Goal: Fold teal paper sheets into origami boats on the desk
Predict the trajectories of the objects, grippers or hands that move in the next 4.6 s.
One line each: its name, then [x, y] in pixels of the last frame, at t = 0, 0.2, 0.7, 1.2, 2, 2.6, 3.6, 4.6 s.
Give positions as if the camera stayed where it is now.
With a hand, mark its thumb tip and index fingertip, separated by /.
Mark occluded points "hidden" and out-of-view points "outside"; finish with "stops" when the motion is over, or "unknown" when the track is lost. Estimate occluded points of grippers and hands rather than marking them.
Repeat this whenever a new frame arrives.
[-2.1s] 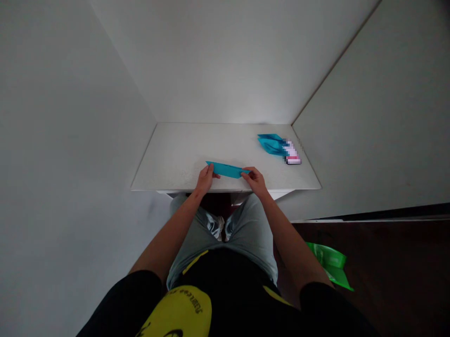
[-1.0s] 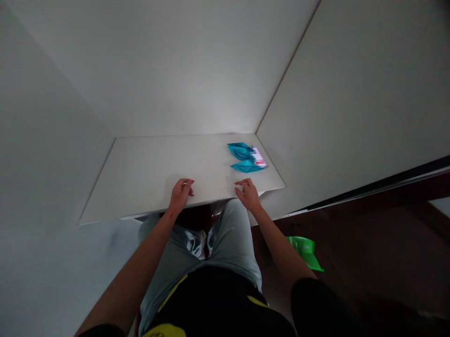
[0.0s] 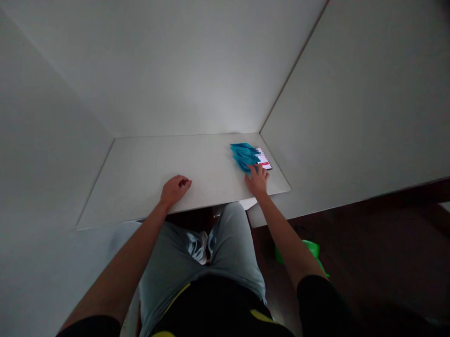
teal origami paper: [243, 164] [243, 164] [193, 154] [185, 148] [193, 150] [190, 145] [188, 143] [189, 147]
left hand: [190, 181]/[187, 184] [191, 178]/[188, 181] [185, 153]/[187, 154] [185, 152]/[184, 143] [193, 154]/[192, 145] [184, 147]/[182, 143] [186, 151]/[182, 141] [188, 154]/[185, 148]
right hand: [247, 176]/[247, 167] [247, 169]/[245, 168] [201, 157]/[197, 160] [194, 152]/[192, 152] [196, 144]/[196, 150] [203, 143]/[207, 150] [191, 151]/[194, 155] [197, 148]/[201, 151]

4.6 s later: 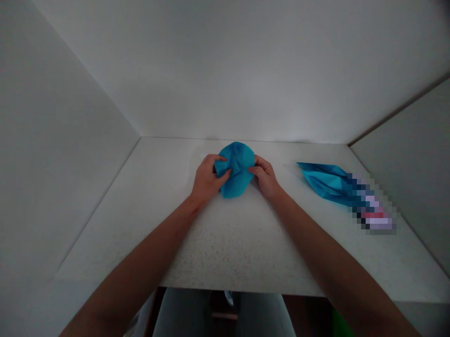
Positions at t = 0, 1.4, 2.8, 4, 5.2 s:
teal origami paper: [236, 169] [240, 164] [238, 172] [219, 188] [156, 193]
teal origami paper: [329, 187] [329, 187] [329, 187] [329, 187] [273, 146]
left hand: [228, 171]/[225, 162] [224, 161]/[231, 160] [222, 176]/[219, 158] [237, 190]/[228, 164] [275, 153]/[270, 150]
right hand: [246, 167]/[250, 170] [256, 158]/[248, 151] [258, 169]/[265, 154] [251, 166]/[247, 153] [242, 170]/[244, 174]

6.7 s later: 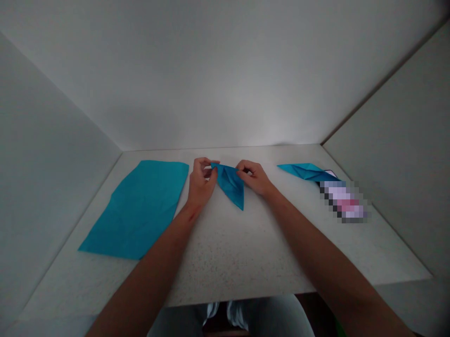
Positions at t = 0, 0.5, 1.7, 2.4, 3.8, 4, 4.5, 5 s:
teal origami paper: [231, 183] [233, 179] [220, 181] [233, 177] [224, 188] [224, 188] [225, 174] [229, 175]
left hand: [218, 168]/[210, 163] [219, 169]/[212, 166] [205, 158]/[209, 163] [228, 176]/[223, 160] [222, 170]/[219, 166] [218, 169]/[216, 165] [202, 156]/[202, 162] [211, 161]/[197, 158]
right hand: [237, 172]/[243, 176] [240, 167]/[245, 172] [227, 181]/[228, 164] [235, 165]/[240, 171] [228, 179]/[227, 179] [227, 179]/[225, 178] [235, 162]/[236, 165] [241, 159]/[242, 160]

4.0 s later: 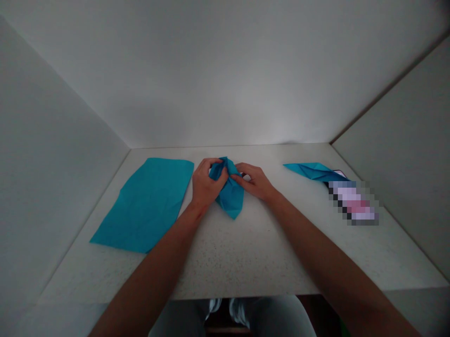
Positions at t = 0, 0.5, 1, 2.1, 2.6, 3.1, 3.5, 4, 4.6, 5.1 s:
teal origami paper: [229, 186] [230, 172] [234, 173] [237, 173] [235, 164] [234, 158] [234, 156] [218, 155] [217, 155] [154, 195]
left hand: [223, 168]/[222, 164] [207, 155]/[208, 160] [216, 159]/[202, 156] [233, 174]/[223, 164] [214, 165]/[214, 160] [203, 153]/[211, 153] [198, 151]/[201, 153] [188, 147]/[197, 148] [177, 149]/[182, 149] [109, 219]/[111, 228]
right hand: [232, 178]/[230, 177] [240, 160]/[241, 163] [246, 158]/[247, 158] [248, 156]/[248, 156] [256, 152]/[258, 151] [274, 145]/[274, 148] [291, 143]/[275, 144] [252, 154]/[265, 141] [255, 151]/[261, 146] [251, 153]/[254, 151]

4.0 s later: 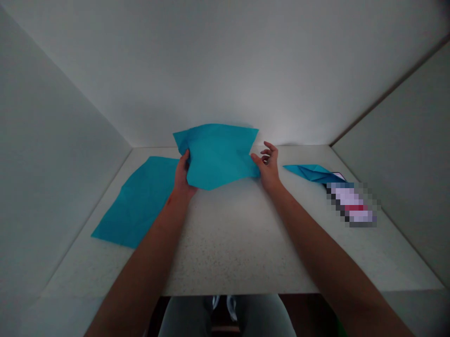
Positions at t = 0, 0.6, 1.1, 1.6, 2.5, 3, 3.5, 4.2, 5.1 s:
teal origami paper: [219, 155] [217, 155] [154, 193] [145, 197] [135, 204] stops
teal origami paper: [313, 173] [313, 173] [313, 173] [313, 173] [319, 175] [271, 140] [218, 168] [233, 178] [224, 173]
left hand: [189, 147]/[198, 148] [178, 148]/[183, 148] [110, 216]/[112, 225] [144, 219]/[136, 203] [318, 186]/[322, 168] [292, 145]/[287, 145] [223, 164]/[214, 162] [225, 170]/[222, 166] [218, 162]/[219, 159]
right hand: [252, 154]/[265, 142] [255, 152]/[261, 147] [250, 154]/[254, 152] [249, 152]/[251, 155] [239, 159]/[239, 163] [237, 159]/[238, 163] [240, 171]/[238, 167] [239, 166]/[248, 165] [233, 174]/[237, 170]

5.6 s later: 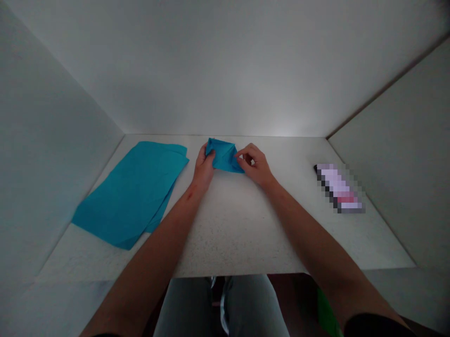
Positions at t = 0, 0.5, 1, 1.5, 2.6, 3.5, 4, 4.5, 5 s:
teal origami paper: [224, 156] [222, 155] [221, 154] [222, 154] [219, 157] [237, 154] [236, 155] [234, 151] [238, 148]
left hand: [216, 150]/[214, 144] [214, 151]/[208, 145] [212, 150]/[207, 145] [216, 151]/[210, 147] [214, 146]/[203, 144] [222, 157]/[216, 145] [221, 154]/[215, 147] [218, 155]/[214, 152] [222, 151]/[225, 148]
right hand: [236, 159]/[236, 156] [229, 167]/[232, 159] [232, 162]/[233, 158] [239, 154]/[242, 156] [232, 162]/[231, 162] [261, 141]/[261, 145] [260, 142]/[259, 142] [250, 142]/[253, 145] [245, 146]/[256, 143]

